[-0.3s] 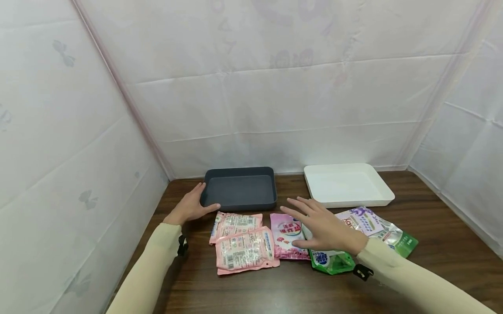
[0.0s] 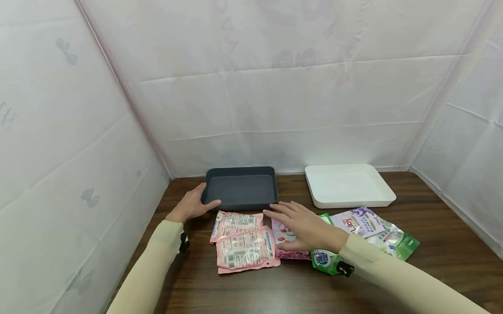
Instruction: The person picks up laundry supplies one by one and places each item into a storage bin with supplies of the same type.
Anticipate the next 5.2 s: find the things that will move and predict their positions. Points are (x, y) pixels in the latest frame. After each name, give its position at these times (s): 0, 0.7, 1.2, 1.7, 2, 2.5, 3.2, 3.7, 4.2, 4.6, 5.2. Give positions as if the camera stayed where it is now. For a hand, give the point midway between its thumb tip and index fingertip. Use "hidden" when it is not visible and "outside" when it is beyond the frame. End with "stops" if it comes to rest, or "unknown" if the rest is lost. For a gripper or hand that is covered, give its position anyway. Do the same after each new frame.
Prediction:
right hand: (264, 230) (239, 248) (237, 256) (236, 255) (236, 255) (236, 254) (236, 254) (235, 252) (235, 253) (235, 252) (243, 253)

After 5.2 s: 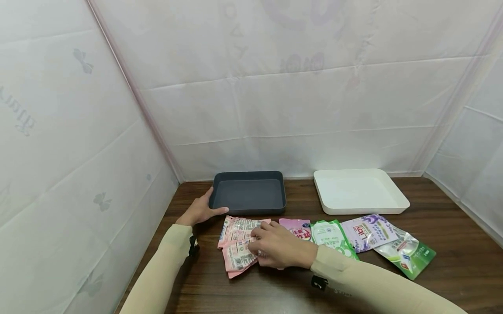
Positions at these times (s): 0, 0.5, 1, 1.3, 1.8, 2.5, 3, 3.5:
pink packet with printed label: (248, 253) (248, 251) (249, 249) (251, 249) (253, 249) (255, 246) (255, 243) (256, 238)
right hand: (251, 258) (249, 254) (251, 252) (252, 250) (254, 249) (256, 245) (257, 242) (258, 235)

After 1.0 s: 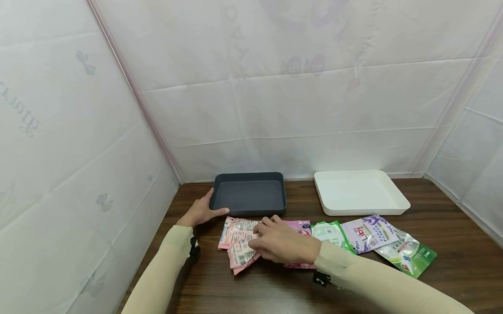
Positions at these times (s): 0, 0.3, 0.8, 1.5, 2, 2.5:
pink packet with printed label: (249, 249) (251, 250) (253, 249) (255, 247) (255, 243) (256, 238)
right hand: (251, 253) (253, 251) (254, 250) (256, 246) (257, 242) (258, 236)

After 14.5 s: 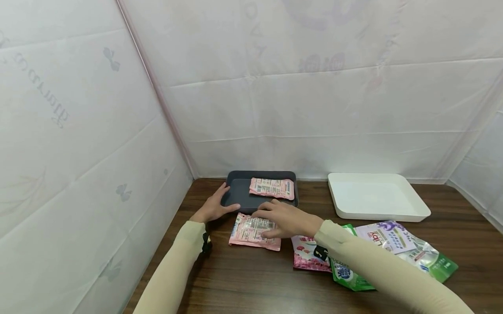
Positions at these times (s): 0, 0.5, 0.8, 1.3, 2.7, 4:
right hand: (250, 227) (248, 233) (246, 235) stops

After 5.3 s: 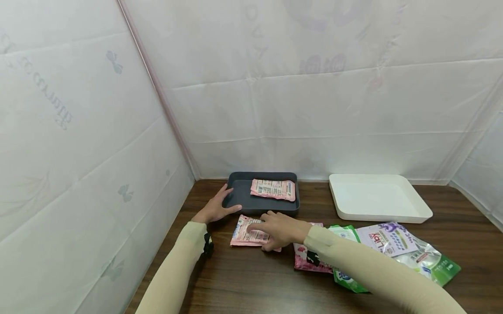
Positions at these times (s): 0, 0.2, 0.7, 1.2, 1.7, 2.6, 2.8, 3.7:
right hand: (248, 240) (248, 240) (250, 239) (255, 238) (257, 237) (259, 236) (259, 236) (263, 234)

